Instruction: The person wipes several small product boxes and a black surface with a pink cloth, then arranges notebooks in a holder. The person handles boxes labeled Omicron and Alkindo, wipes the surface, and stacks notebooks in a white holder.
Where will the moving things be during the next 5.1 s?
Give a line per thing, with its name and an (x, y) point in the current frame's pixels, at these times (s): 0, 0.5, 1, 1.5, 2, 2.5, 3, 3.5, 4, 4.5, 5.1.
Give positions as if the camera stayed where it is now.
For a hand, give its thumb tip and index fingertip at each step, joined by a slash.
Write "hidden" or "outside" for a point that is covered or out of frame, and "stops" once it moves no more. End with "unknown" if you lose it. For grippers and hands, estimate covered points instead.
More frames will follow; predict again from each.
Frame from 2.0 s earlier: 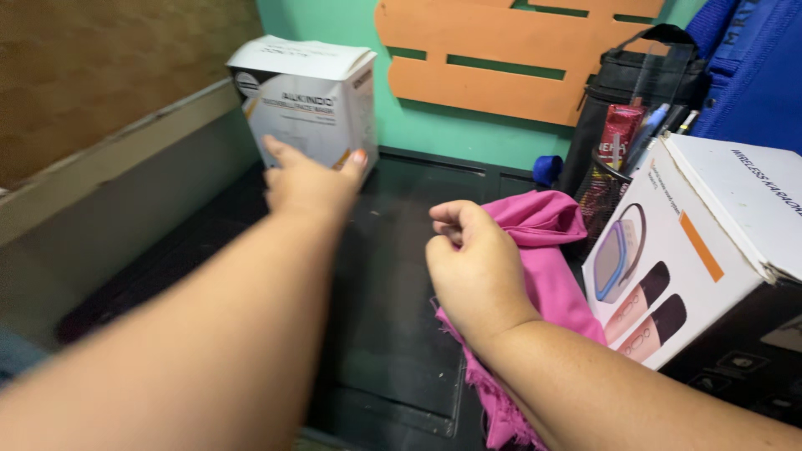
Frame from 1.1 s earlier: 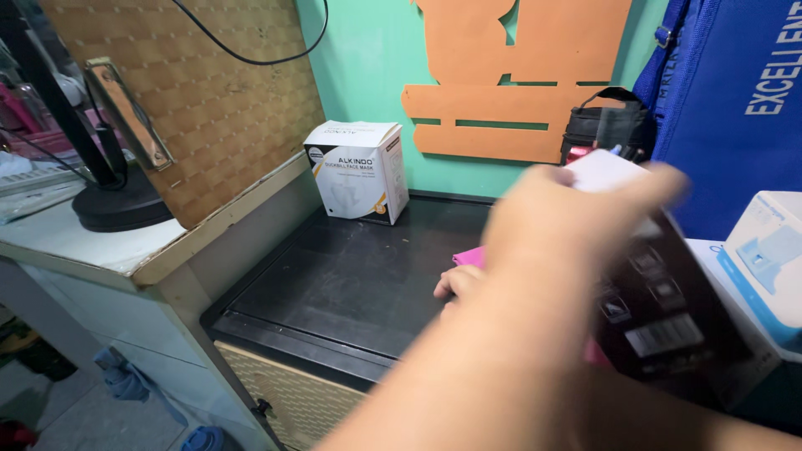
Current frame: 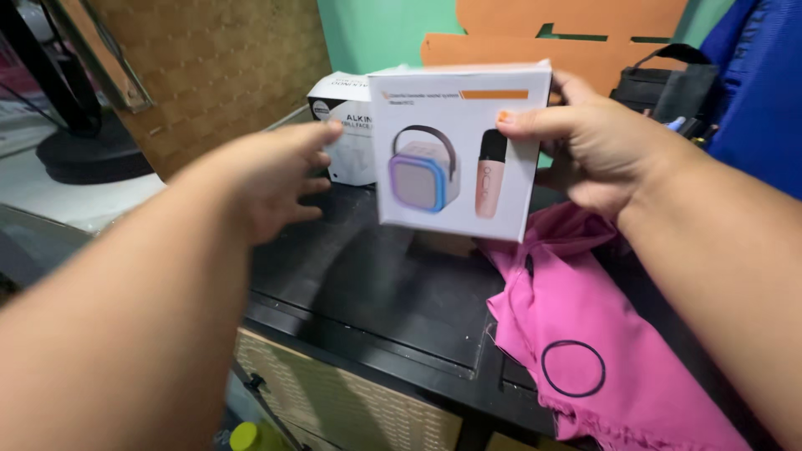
white Alkindo face mask box: (346, 125) (372, 141) (369, 151) (360, 115) stops
white karaoke speaker box: (457, 153) (460, 152) (448, 159) (459, 133) stops
small white and teal phone stand box: hidden hidden hidden hidden outside outside (535, 207) (387, 215) (342, 177) stops
left hand: (341, 125)/(329, 133) (400, 173)/(358, 135) (410, 190)/(369, 154) (428, 200)/(409, 173) outside outside (451, 96)/(461, 146) (360, 207)/(358, 223) (372, 198)/(283, 159) (361, 173)/(280, 174) (768, 221)/(738, 200)
right hand: (501, 126)/(506, 76) (486, 141)/(507, 94) (478, 131)/(479, 125) (511, 124)/(553, 85) outside outside (639, 159)/(567, 195) (413, 193)/(415, 214) (375, 180)/(366, 185) (420, 177)/(417, 183) outside

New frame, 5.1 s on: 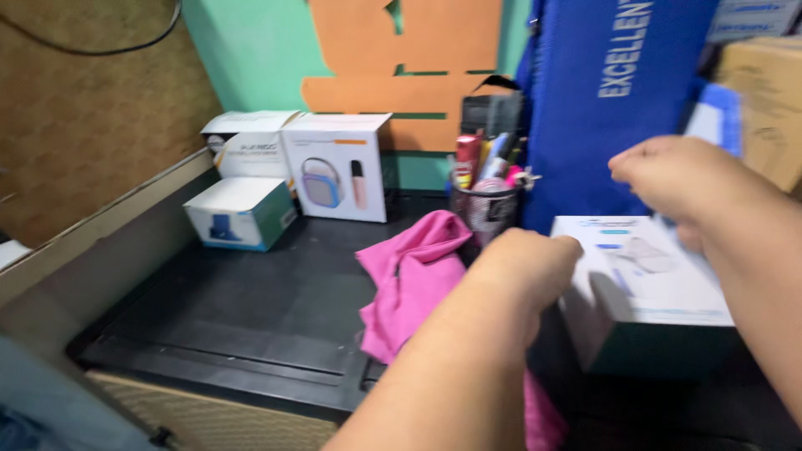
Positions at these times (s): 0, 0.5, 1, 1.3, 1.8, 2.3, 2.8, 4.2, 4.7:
white and teal Omicron box: (639, 291) (711, 261) (436, 192) (325, 203) (314, 198) stops
pink cloth: (411, 282) (411, 282) (411, 282) (411, 282) (411, 282) (411, 282) (542, 314) (731, 379) (578, 374)
black elastic hair tie: (436, 354) (436, 354) (436, 354) (436, 354) (436, 354) (436, 354) hidden (730, 343) (692, 444)
left hand: (533, 218)/(523, 203) (763, 243)/(711, 203) (421, 214)/(417, 170) (308, 257)/(319, 237) (315, 260)/(296, 229) (331, 256)/(314, 229) (397, 331)/(384, 306) (409, 329)/(361, 289) (375, 337)/(341, 309)
right hand: (611, 171)/(605, 168) (687, 188)/(664, 208) (473, 159)/(453, 162) (342, 211)/(351, 185) (325, 223)/(335, 158) (382, 223)/(396, 197) (545, 219)/(538, 208) (717, 251)/(711, 245) (741, 216)/(698, 240)

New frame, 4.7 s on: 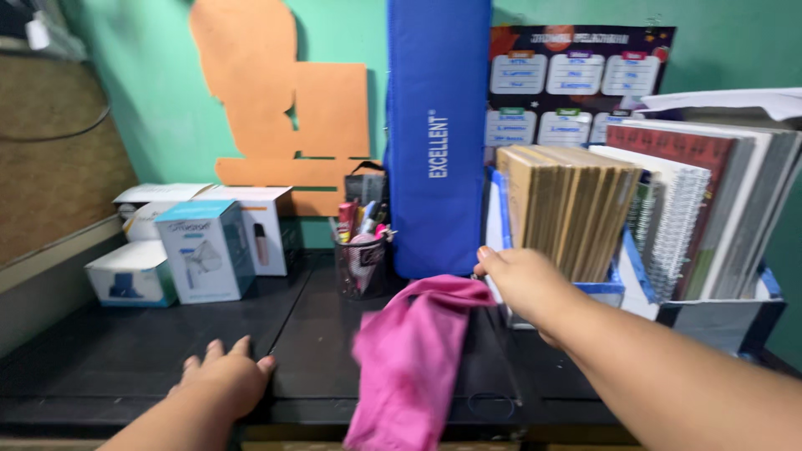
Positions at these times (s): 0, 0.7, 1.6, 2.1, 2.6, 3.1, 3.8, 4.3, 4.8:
pink cloth: (407, 357) (419, 303) (419, 303) (419, 303) (419, 303) (419, 303) (419, 303) (565, 274) (588, 252)
bunch of brown-covered notebooks: (566, 213) (582, 211) (582, 209) (582, 211) (596, 205) (585, 210) (581, 203) (613, 179) (613, 179)
left hand: (270, 358)/(243, 340) (552, 233)/(523, 210) (547, 245)/(515, 177) (554, 219)/(545, 153) (576, 212)/(553, 120) (573, 204)/(563, 151) (540, 244)/(478, 160) (526, 186)/(546, 197) (489, 181)/(498, 196)
right hand: (481, 247)/(474, 265) (642, 221)/(647, 214) (606, 236)/(612, 211) (597, 209)/(611, 145) (648, 192)/(668, 156) (622, 190)/(619, 159) (606, 194)/(632, 150) (549, 228)/(554, 175) (600, 255)/(567, 243)

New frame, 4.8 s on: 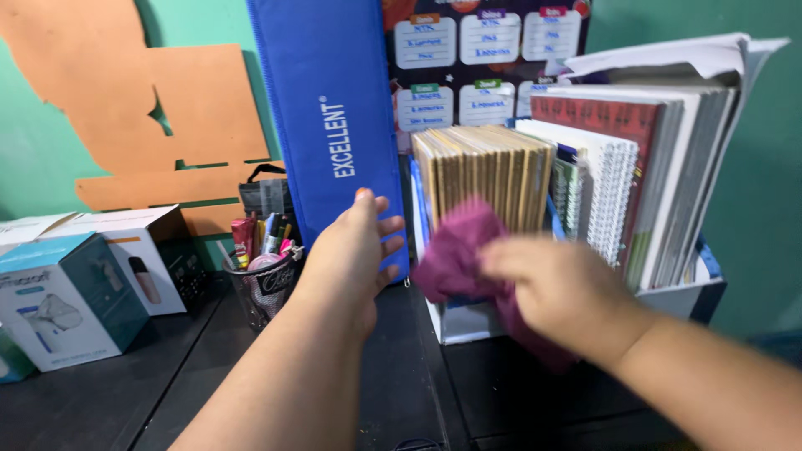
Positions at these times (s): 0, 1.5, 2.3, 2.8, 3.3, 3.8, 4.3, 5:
pink cloth: (482, 276) (541, 155) (504, 309) (480, 328) (425, 280) stops
bunch of tall books with red cover: (664, 175) (664, 175) (664, 175) (664, 175) (664, 175) (683, 177) (698, 181) (696, 174)
left hand: (367, 192)/(390, 205) (459, 162)/(443, 154) (408, 214)/(423, 233) (445, 245)/(409, 257) (390, 231)/(364, 180) (654, 158)/(645, 81) (658, 149)/(670, 101) (664, 143)/(677, 107)
right hand: (504, 270)/(467, 259) (531, 132)/(481, 114) (524, 285)/(491, 268) (498, 273)/(477, 259) (748, 130)/(788, 122) (678, 191)/(720, 165) (715, 145)/(740, 84) (676, 170)/(696, 166)

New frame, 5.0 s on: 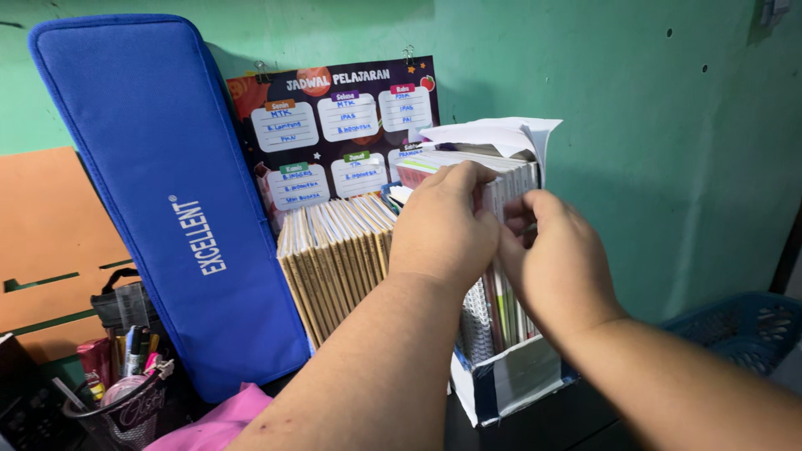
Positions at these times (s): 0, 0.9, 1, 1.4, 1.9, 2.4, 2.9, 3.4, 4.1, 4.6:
bunch of white spiral notebooks: (476, 313) (476, 313) (476, 313) (476, 313) (464, 242) (461, 278) (464, 287) (467, 289) stops
bunch of tall books with red cover: (501, 238) (505, 228) (506, 229) (504, 228) (502, 231) (492, 192) stops
left hand: (478, 210)/(483, 178) (477, 233)/(481, 173) (484, 237)/(480, 175) (497, 243)/(463, 165) (483, 252)/(425, 196) (448, 248)/(423, 202) (463, 254)/(444, 212) (456, 249)/(438, 219) (460, 228)/(447, 203) (460, 254)/(447, 190)
right hand: (499, 228)/(515, 222) (504, 263)/(521, 255) (502, 257)/(517, 253) (506, 250)/(525, 250) (511, 253)/(534, 262) (468, 252)/(452, 203) (474, 242)/(460, 205) (468, 235)/(472, 216) (474, 226)/(478, 212) (475, 239)/(465, 207)

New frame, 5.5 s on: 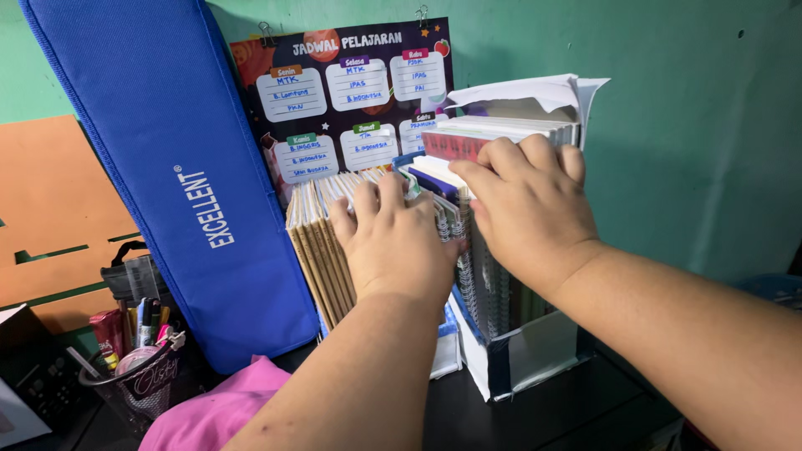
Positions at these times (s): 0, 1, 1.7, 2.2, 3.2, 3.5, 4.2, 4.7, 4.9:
bunch of white spiral notebooks: (474, 257) (473, 260) (499, 282) (491, 285) (434, 177) stops
bunch of tall books with red cover: (501, 140) (501, 140) (501, 140) (501, 140) (551, 271) (540, 248) stops
left hand: (458, 250)/(427, 210) (440, 229)/(444, 212) (462, 217)/(454, 226) (457, 216)/(451, 228) (581, 189)/(600, 109) (548, 188)/(575, 150) (545, 198)/(566, 153) stops
right hand: (478, 205)/(459, 177) (466, 224)/(473, 213) (473, 227)/(477, 215) (477, 215)/(481, 212) (564, 188)/(585, 159) (563, 186)/(570, 169) (555, 207)/(561, 196) (574, 225)/(565, 214) (556, 217)/(557, 216)

